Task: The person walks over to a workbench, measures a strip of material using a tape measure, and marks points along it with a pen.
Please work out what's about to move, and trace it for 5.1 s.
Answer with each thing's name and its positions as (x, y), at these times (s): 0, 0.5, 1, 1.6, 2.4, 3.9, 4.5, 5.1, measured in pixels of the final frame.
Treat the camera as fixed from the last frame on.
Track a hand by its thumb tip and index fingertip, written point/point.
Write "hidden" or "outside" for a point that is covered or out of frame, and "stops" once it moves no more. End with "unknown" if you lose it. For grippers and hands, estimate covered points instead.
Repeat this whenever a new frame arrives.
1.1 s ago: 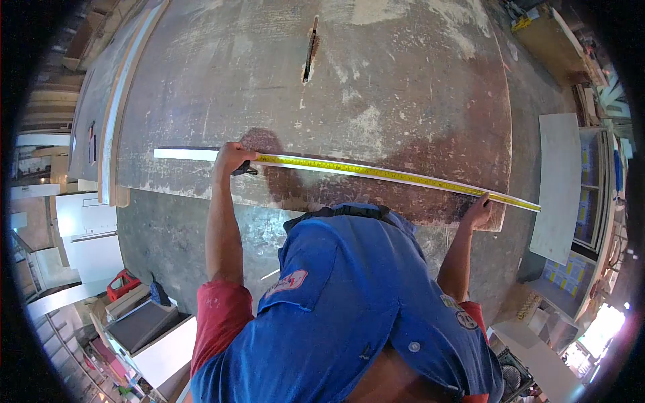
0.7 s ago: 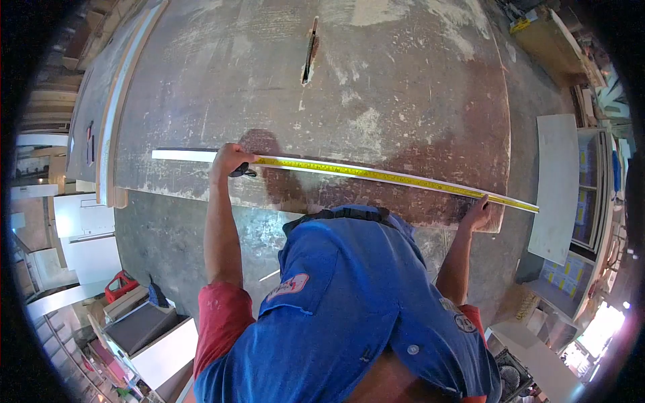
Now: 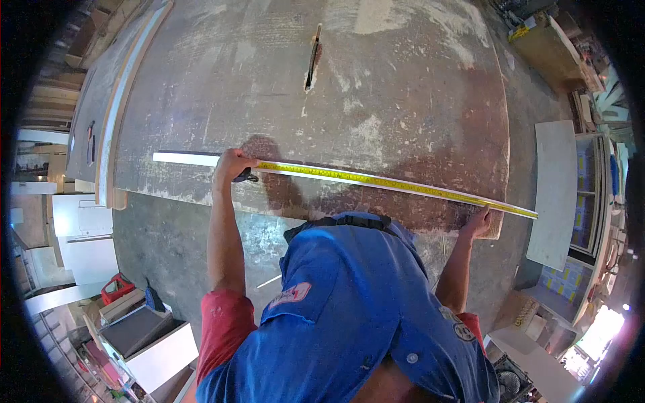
black pen: hidden hidden hidden hidden hidden hidden (418, 187) (396, 180)
right hand: (489, 204)/(481, 208) (489, 205)/(480, 208) (489, 205)/(481, 206) (490, 205)/(483, 204) (492, 207)/(485, 205) outside (417, 173)/(401, 173) (402, 175)/(392, 175)

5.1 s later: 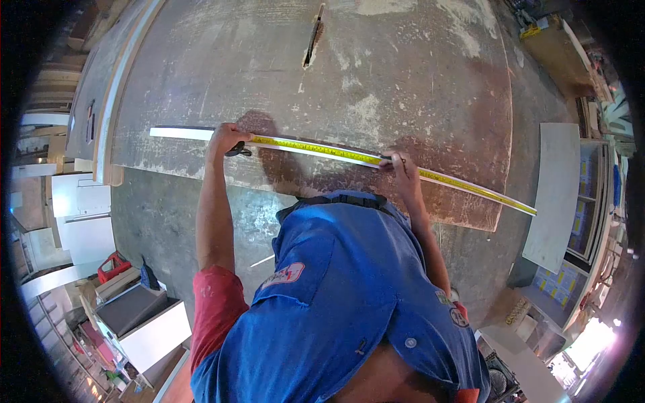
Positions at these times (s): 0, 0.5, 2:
tape measure with black case and yellow blade: (237, 148) (264, 152) (299, 158)
left hand: (251, 137)/(239, 140) (277, 140)/(264, 142) (309, 147)/(294, 147)

